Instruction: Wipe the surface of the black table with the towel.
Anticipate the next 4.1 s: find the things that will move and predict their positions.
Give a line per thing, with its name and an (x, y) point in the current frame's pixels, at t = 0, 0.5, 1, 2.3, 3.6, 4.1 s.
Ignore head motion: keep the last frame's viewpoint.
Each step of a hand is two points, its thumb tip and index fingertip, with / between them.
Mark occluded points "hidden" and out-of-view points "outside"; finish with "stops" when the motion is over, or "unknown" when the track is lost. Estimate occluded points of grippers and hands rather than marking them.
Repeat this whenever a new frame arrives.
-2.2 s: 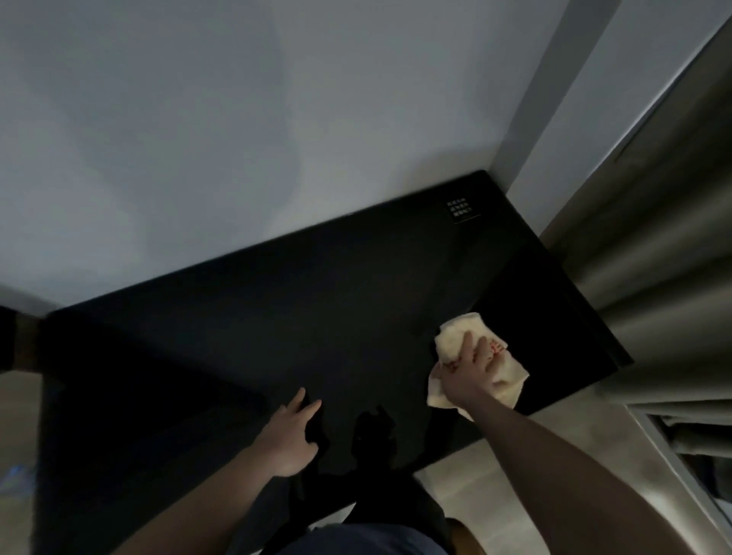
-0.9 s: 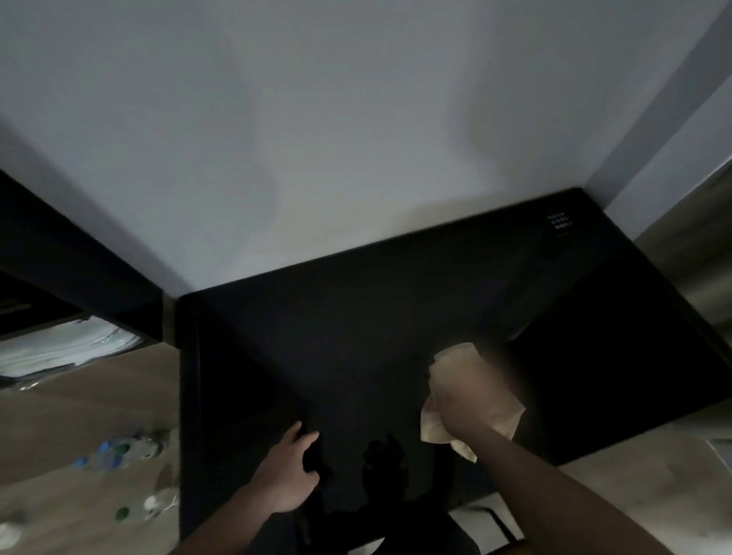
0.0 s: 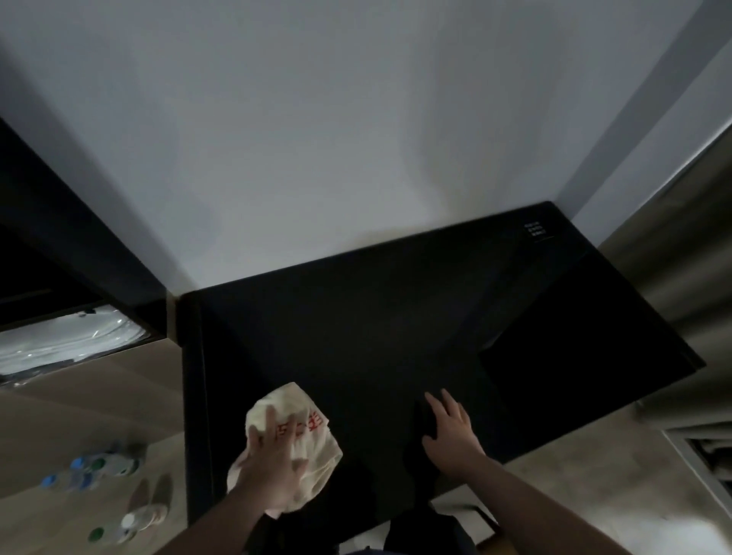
cream towel with red lettering: (291, 444) (284, 384) (296, 390) (484, 313) (589, 262) (527, 252)
left hand: (305, 452)/(286, 409) (295, 388)/(270, 354) (298, 419)/(288, 374) (478, 320)/(469, 301) (456, 349)/(439, 292) (456, 348)/(439, 292)
right hand: (428, 437)/(428, 391) (463, 402)/(453, 361) (439, 418)/(434, 372) (546, 352)/(545, 316) (570, 269)/(574, 245) (516, 265)/(510, 239)

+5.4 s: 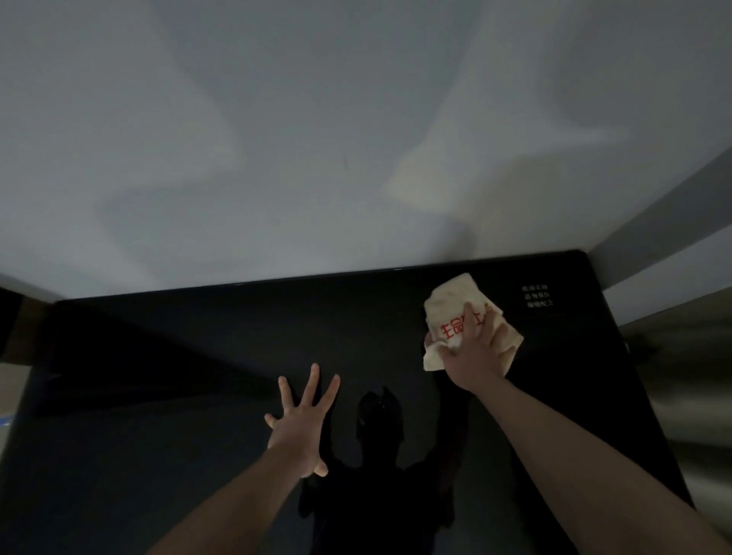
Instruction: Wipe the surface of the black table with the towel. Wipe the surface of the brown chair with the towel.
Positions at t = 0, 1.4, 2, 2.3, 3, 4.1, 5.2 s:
cream towel with red lettering: (469, 326) (214, 358) (145, 417) (47, 533) outside outside outside
left hand: (322, 474)/(334, 375) (81, 506)/(87, 415) (70, 509)/(84, 418) outside outside outside outside
right hand: (437, 342)/(469, 305) (167, 362)/(224, 325) (111, 435)/(145, 383) outside/(58, 492) outside outside outside

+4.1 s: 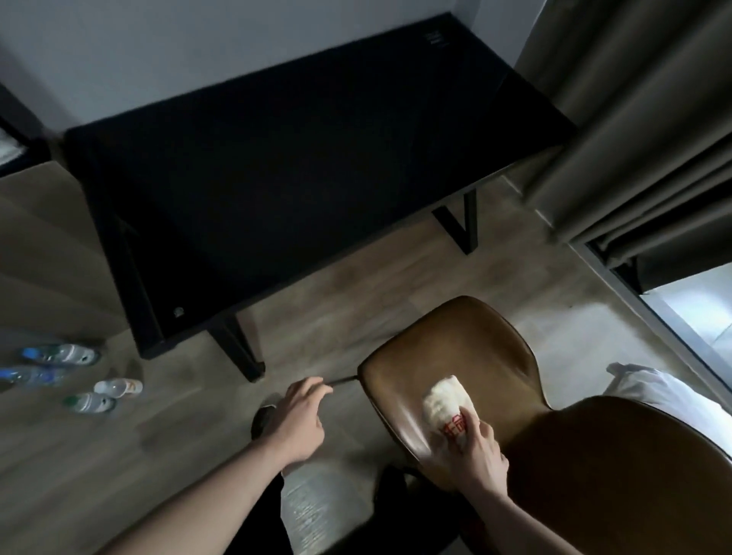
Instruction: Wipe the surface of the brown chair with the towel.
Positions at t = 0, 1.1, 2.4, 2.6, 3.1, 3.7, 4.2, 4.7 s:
cream towel with red lettering: (451, 417) (443, 417) (455, 436) (457, 442) (392, 409) (462, 436) (402, 395) (445, 434)
left hand: (315, 414)/(334, 384) (384, 376)/(368, 361) (358, 424)/(345, 405) (365, 431)/(347, 412) (376, 438)/(347, 412) (387, 443)/(358, 417) (401, 461)/(355, 415) (403, 459)/(359, 416)
right hand: (440, 433)/(464, 407) (419, 409)/(438, 387) (427, 439)/(438, 409) (430, 444)/(442, 415) (367, 423)/(368, 393) (436, 438)/(447, 410) (377, 405)/(379, 376) (421, 439)/(430, 409)

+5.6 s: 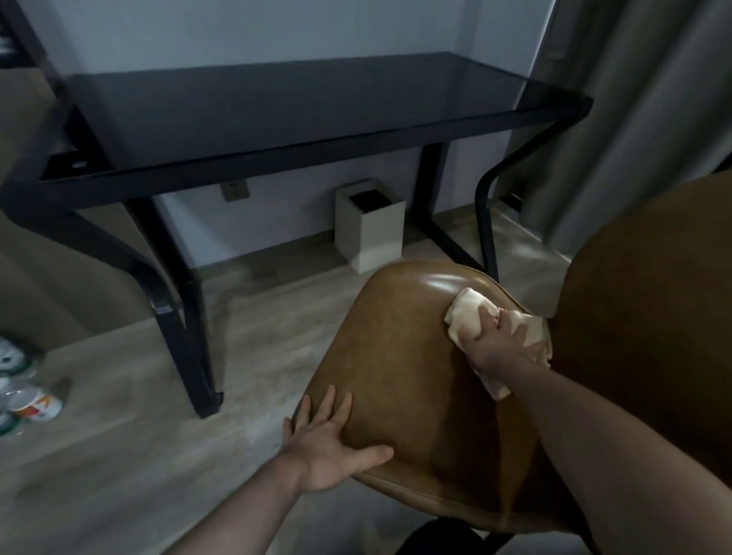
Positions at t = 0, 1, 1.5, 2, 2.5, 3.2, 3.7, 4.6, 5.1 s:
cream towel with red lettering: (498, 334) (444, 371) (441, 347) (420, 420) (377, 343) (388, 408) (396, 337) (503, 325) (391, 291)
left hand: (391, 450)/(351, 391) (392, 470)/(349, 394) (390, 463)/(349, 390) (393, 475)/(300, 410) (387, 464)/(298, 402) (387, 479)/(293, 408) (380, 467)/(297, 401) (385, 463)/(301, 397) (382, 458)/(301, 390)
right hand: (462, 326)/(483, 306) (408, 365)/(420, 335) (407, 341)/(420, 312) (381, 435)/(388, 390) (342, 349)/(350, 319) (351, 423)/(355, 384) (363, 335)/(372, 308) (471, 324)/(494, 301) (365, 297)/(368, 274)

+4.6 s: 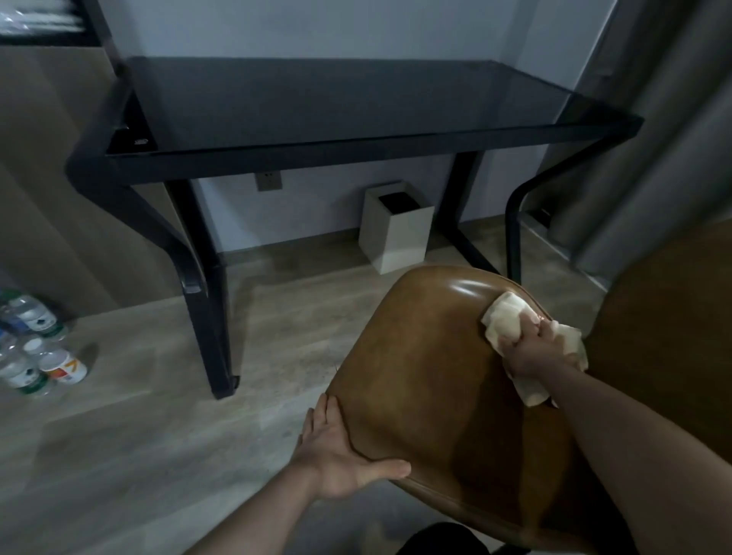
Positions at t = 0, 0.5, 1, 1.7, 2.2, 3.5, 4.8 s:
cream towel with red lettering: (533, 340) (421, 294) (543, 324) (420, 307) (451, 391) (492, 440) (503, 463)
right hand: (501, 335)/(525, 315) (394, 297)/(398, 275) (522, 312)/(548, 297) (395, 310)/(397, 287) (421, 393)/(423, 357) (464, 441)/(465, 407) (471, 459)/(478, 423)

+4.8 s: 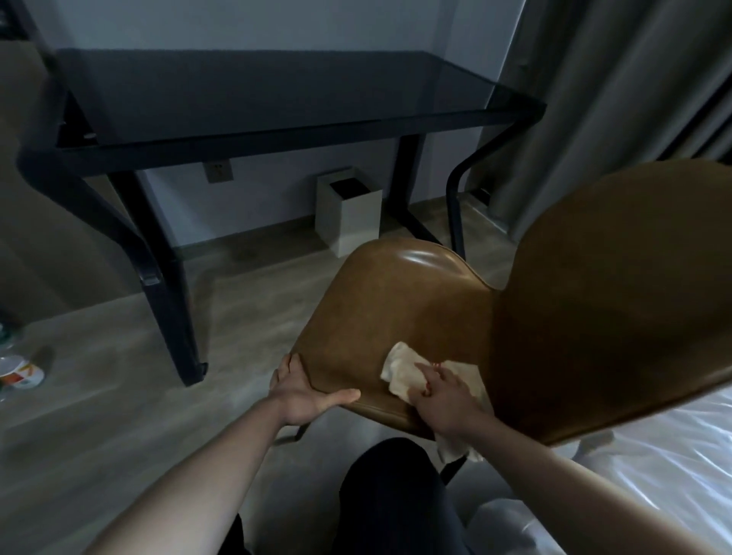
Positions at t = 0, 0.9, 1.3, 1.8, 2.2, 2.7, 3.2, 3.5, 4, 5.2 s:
cream towel with red lettering: (435, 387) (418, 373) (436, 409) (362, 334) (332, 296) (382, 200) (711, 168) (600, 213) (577, 241) (426, 338)
brown leather chair: (492, 338) (492, 338) (486, 339) (462, 306) (438, 285) (494, 288) (603, 392) (667, 491) stops
left hand: (364, 390)/(296, 351) (364, 387)/(290, 350) (349, 377)/(343, 405) (301, 300)/(302, 317) (246, 271)/(254, 277) (238, 236)/(242, 227) (507, 275)/(480, 223) (454, 243)/(451, 240) (441, 245)/(449, 246) (403, 239)/(400, 234)
right hand: (408, 386)/(416, 361) (392, 376)/(396, 349) (411, 408)/(420, 374) (336, 327)/(352, 303) (314, 292)/(331, 270) (370, 156)/(388, 131) (665, 160)/outside (534, 203)/(577, 134) (524, 267)/(611, 196) (443, 327)/(447, 331)

